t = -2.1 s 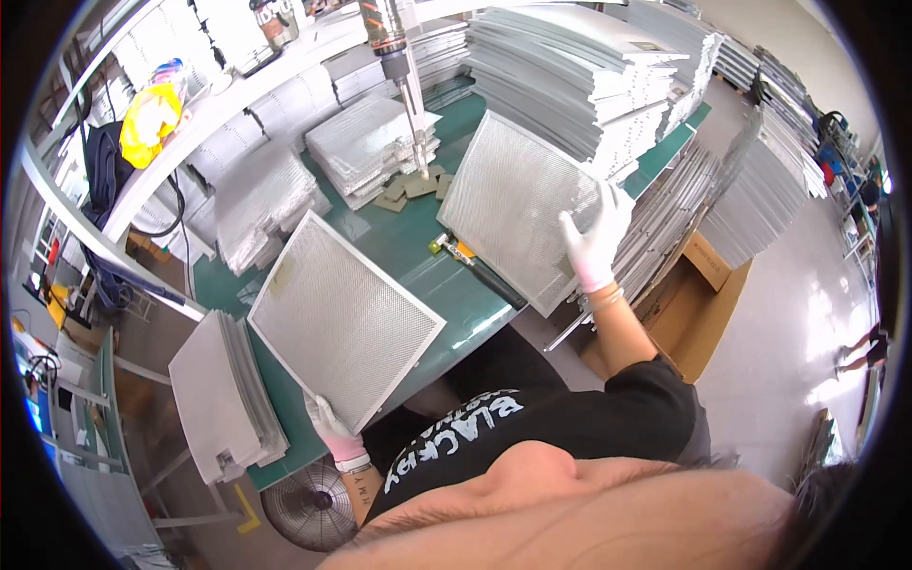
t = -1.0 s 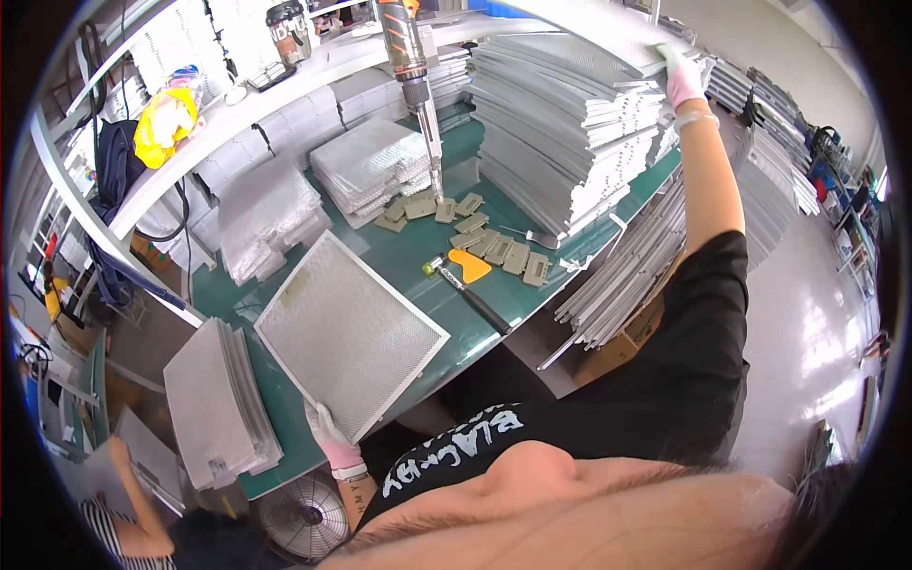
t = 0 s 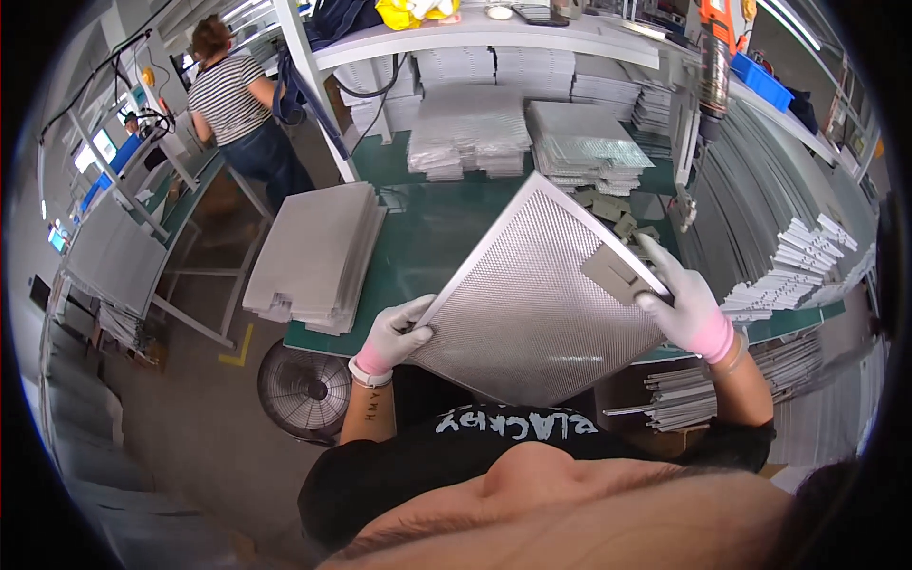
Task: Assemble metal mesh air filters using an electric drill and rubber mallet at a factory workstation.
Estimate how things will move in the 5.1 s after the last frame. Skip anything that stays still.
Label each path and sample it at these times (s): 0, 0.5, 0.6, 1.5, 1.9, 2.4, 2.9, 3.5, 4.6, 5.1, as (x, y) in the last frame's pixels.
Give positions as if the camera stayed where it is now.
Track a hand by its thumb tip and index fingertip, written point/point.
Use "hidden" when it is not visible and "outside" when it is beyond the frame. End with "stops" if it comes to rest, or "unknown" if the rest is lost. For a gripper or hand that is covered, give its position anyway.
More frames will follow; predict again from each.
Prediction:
framed metal mesh filter: (534, 299) (853, 183) (869, 188) (810, 164) hidden hidden hidden hidden hidden hidden
notched metal mesh sheet: (306, 251) (306, 251) (313, 244) (400, 226) (479, 298) (472, 274) (465, 274) (470, 273) hidden hidden
notched metal mesh sheet: (470, 118) (470, 118) (470, 118) (470, 118) (470, 118) (470, 118) (461, 121) (459, 224) (472, 281) (472, 279)
left hand: (429, 329)/(433, 295) (334, 293)/(303, 277) (335, 290)/(303, 276) (352, 329)/(328, 287) (498, 363)/(486, 336) (463, 313)/(439, 282) (460, 317)/(437, 287) (379, 301)/(397, 281) (429, 317)/(405, 291) (430, 316)/(405, 290)
right hand: (643, 303)/(651, 235) (868, 298)/(881, 281) (873, 278)/(879, 262) (844, 217)/(839, 215) (842, 237)/(843, 231) (518, 129)/(535, 120) (495, 105)/(514, 93) (542, 214)/(554, 191) (523, 313)/(544, 278) (523, 313)/(543, 281)

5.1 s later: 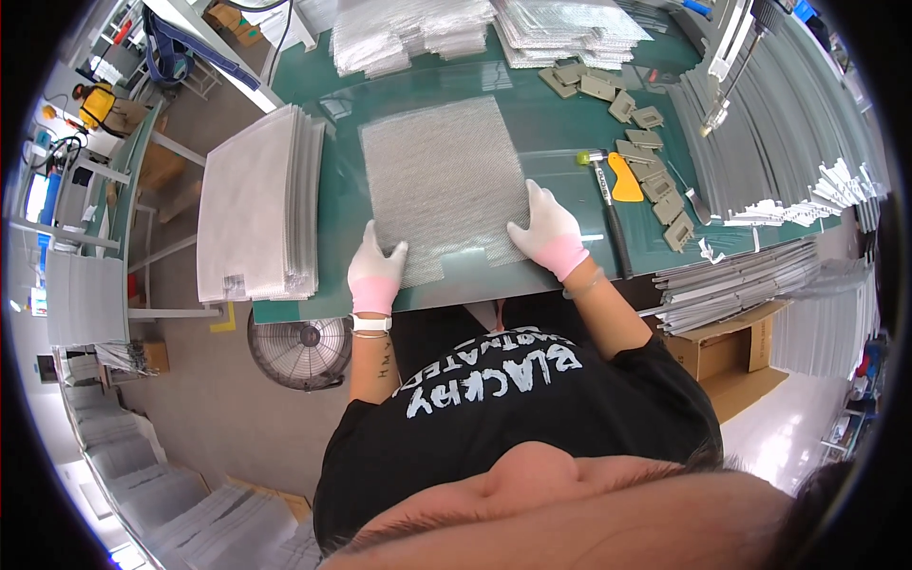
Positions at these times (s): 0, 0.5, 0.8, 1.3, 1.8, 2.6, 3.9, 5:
notched metal mesh sheet: (445, 188) (453, 196) (455, 195) (466, 194) hidden hidden hidden hidden
shiny notched metal mesh sheet: (567, 20) (567, 20) outside outside (424, 156) (466, 189) (467, 194) (475, 223)
gray plastic latch: hidden hidden hidden hidden hidden hidden (643, 144) (506, 315)
left hand: (404, 244)/(368, 220) (410, 257)/(392, 218) (416, 256)/(396, 221) (423, 242)/(406, 212) (416, 246)/(407, 219) (438, 249)/(396, 212) (434, 255)/(418, 214) (484, 321)/(488, 308)
right hand: (513, 224)/(532, 181) (527, 62)/(555, 65) (538, 13)/(575, 9) (614, 10)/(646, 0) (530, 250)/(570, 178) (551, 219)/(572, 171) (626, 132)/(649, 124) (504, 312)/(500, 315)

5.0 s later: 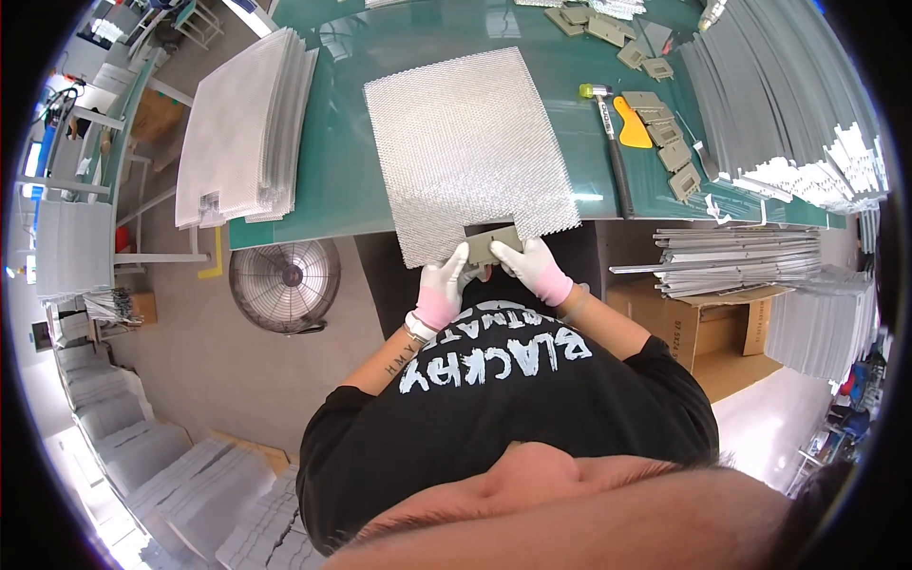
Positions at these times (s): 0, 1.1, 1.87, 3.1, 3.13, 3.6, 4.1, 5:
shiny notched metal mesh sheet: (467, 150) (469, 146) (480, 172) (472, 101) (472, 101) (472, 101) (445, 84) (420, 91)
gray plastic latch: (493, 245) (499, 242) (546, 248) (461, 167) (461, 167) (461, 167) (435, 147) (439, 150)
bent aluminum frame strip: hidden hidden hidden (591, 328) (592, 330) (560, 232) (550, 231) (557, 211)
left hand: (470, 255)/(475, 242) (502, 209)/(515, 169) (526, 232)/(537, 198) (350, 244)/(384, 249) (362, 251)/(393, 257) (441, 267)/(420, 241) (506, 137)/(514, 130) (512, 140)/(531, 134)
right hand: (492, 246)/(488, 250) (510, 241)/(493, 253) (537, 227)/(526, 227) (818, 293)/(806, 281) (812, 271)/(796, 259) (540, 114)/(532, 116) (549, 198)/(548, 163) (520, 113)/(515, 103)

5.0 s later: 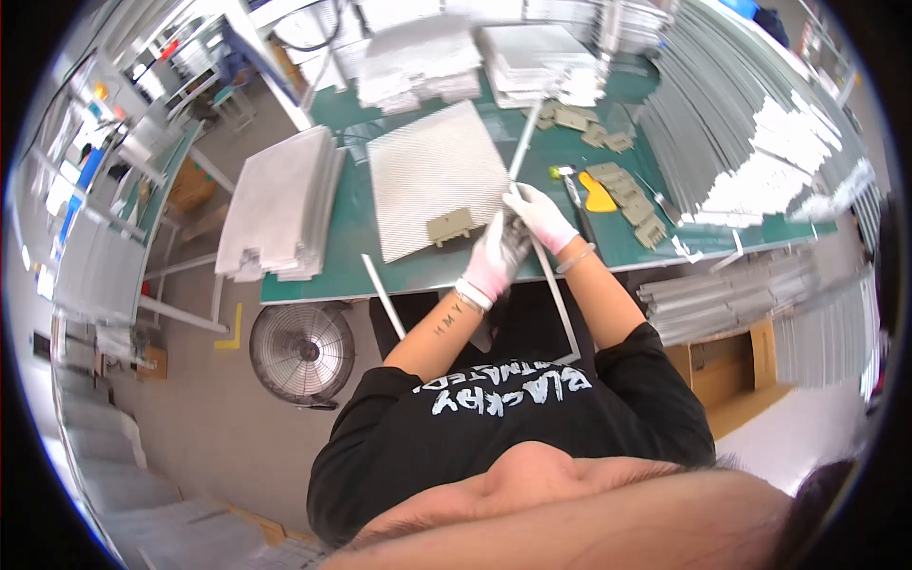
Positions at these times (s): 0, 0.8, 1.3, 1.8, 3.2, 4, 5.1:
shiny notched metal mesh sheet: (437, 178) (450, 137) (445, 80) (436, 9) (462, 167) (457, 158) (447, 156)
gray plastic latch: (450, 225) (471, 218) (457, 182) (453, 130) (463, 232) (455, 218) (452, 198)
bent aluminum frame strip: (549, 278) (566, 274) (567, 228) (554, 174) (575, 165) (567, 169) (549, 155)
left hand: (508, 219)/(523, 214) (393, 230)/(388, 215) (357, 191)/(354, 164) (366, 143)/(359, 129) (381, 221)/(373, 203) (339, 156)/(331, 144) (342, 155)/(339, 146)
right hand: (514, 197)/(511, 191) (557, 209)/(546, 190) (577, 155)/(586, 174) (552, 119)/(569, 132) (546, 181)/(548, 162) (568, 129)/(574, 118) (560, 124)/(553, 115)

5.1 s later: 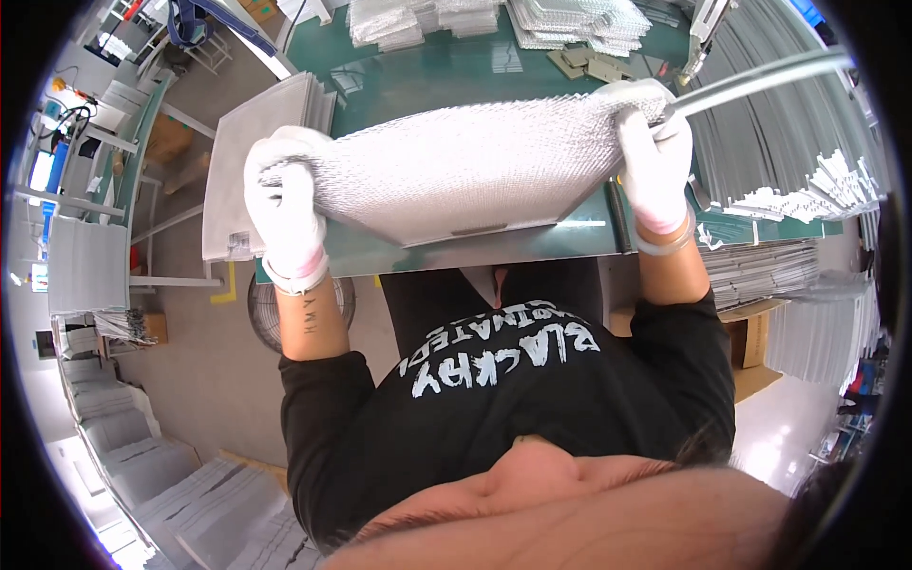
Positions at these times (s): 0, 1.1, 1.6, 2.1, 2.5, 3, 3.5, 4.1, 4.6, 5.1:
shiny notched metal mesh sheet: (470, 168) (512, 324) (464, 149) (469, 159) (507, 305) (517, 330) (481, 215) (478, 182) (476, 177) (471, 186)
bent aluminum frame strip: (606, 174) (613, 261) (592, 148) (600, 156) (599, 229) (605, 255) (621, 162) (651, 143) (620, 122) (464, 100)
left hand: (319, 165)/(313, 152) (433, 296)/(466, 260) (327, 145)/(312, 130) (322, 173)/(322, 157) (413, 320)/(440, 293) (424, 276)/(444, 251) (352, 284)/(347, 251) (326, 204)/(324, 193) (331, 180)/(322, 169) (333, 193)/(328, 176)
right hand: (613, 114)/(605, 101) (643, 326)/(638, 316) (512, 206)/(585, 147) (615, 99)/(609, 86) (652, 285)/(636, 277) (641, 326)/(635, 309) (625, 157)/(613, 151) (600, 142)/(705, 84) (625, 129)/(607, 42) (632, 135)/(566, 93)

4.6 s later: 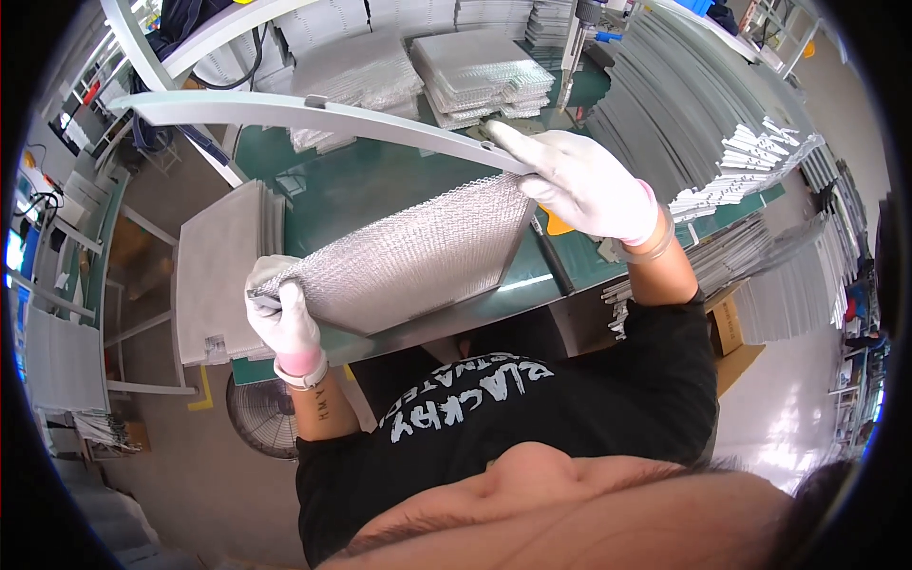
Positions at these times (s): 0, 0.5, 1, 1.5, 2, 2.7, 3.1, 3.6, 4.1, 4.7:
shiny notched metal mesh sheet: (413, 259) (411, 267) (409, 274) (402, 284) (407, 293) (386, 283) (383, 287) (392, 286) (370, 261) (366, 232)
bent aluminum frame strip: (520, 185) (393, 198) (385, 205) (377, 231) (368, 253) (336, 232) (337, 237) (351, 238) (288, 241) (368, 193)
small rubber mallet with black handle: (550, 254) (550, 254) (550, 254) (550, 254) (550, 254) (550, 254) (550, 254) (550, 254) (547, 240) (587, 231)
left hand: (295, 279)/(287, 271) (299, 290)/(292, 276) (302, 292)/(294, 279) (296, 286)/(285, 272) (328, 290)/(320, 282) (318, 254)/(266, 256) (298, 266)/(265, 254) (315, 272)/(280, 259) (472, 207)/(495, 193) (503, 194)/(486, 155)
right hand: (527, 190)/(496, 123) (534, 193)/(468, 177) (532, 196)/(453, 178) (494, 213)/(430, 208) (441, 243)/(390, 245) (412, 226)/(341, 222) (416, 232)/(343, 227) (429, 216)/(359, 209) (554, 259)/(559, 236) (607, 273)/(597, 238)

